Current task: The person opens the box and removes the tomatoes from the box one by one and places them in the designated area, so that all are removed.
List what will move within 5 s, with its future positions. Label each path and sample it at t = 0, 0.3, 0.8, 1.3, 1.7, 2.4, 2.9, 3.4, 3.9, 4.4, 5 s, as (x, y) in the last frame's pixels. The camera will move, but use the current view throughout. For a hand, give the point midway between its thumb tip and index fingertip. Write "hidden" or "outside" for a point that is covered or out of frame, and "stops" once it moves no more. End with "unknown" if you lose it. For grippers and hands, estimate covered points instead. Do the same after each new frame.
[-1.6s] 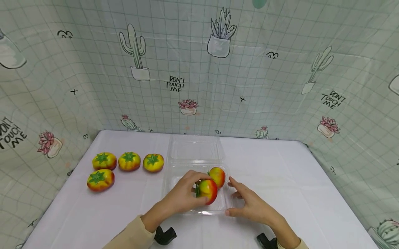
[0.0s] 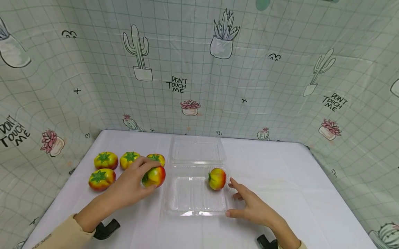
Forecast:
yellow-red tomato: (154, 176) (146, 176) (135, 175) (131, 175) stops
left hand: (162, 175) (153, 174) (143, 173) (137, 173) (135, 174) (136, 175) (138, 175) (140, 175) (148, 174) (163, 177) (182, 177)

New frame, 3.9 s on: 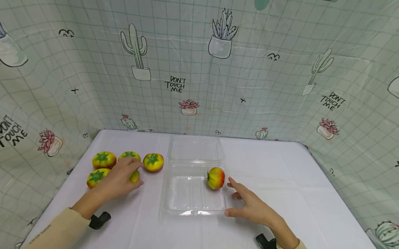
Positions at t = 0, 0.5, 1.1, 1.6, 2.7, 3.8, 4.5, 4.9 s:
left hand: (146, 174) (162, 177) (181, 177) (193, 176) (211, 174) (219, 175) stops

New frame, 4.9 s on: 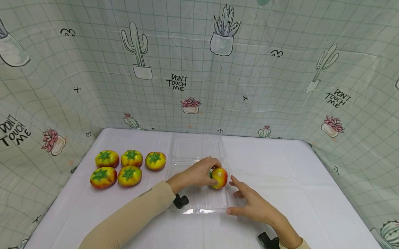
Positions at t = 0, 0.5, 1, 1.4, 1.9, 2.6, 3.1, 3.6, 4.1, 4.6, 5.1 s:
yellow-red tomato: (218, 178) (218, 179) (219, 180) (218, 179) (217, 176) (206, 176) (197, 174) (181, 171) (162, 167) (155, 169) (153, 173)
left hand: (220, 176) (221, 178) (222, 178) (223, 178) (221, 175) (211, 173) (201, 173) (185, 170) (168, 167) (162, 168) (160, 170)

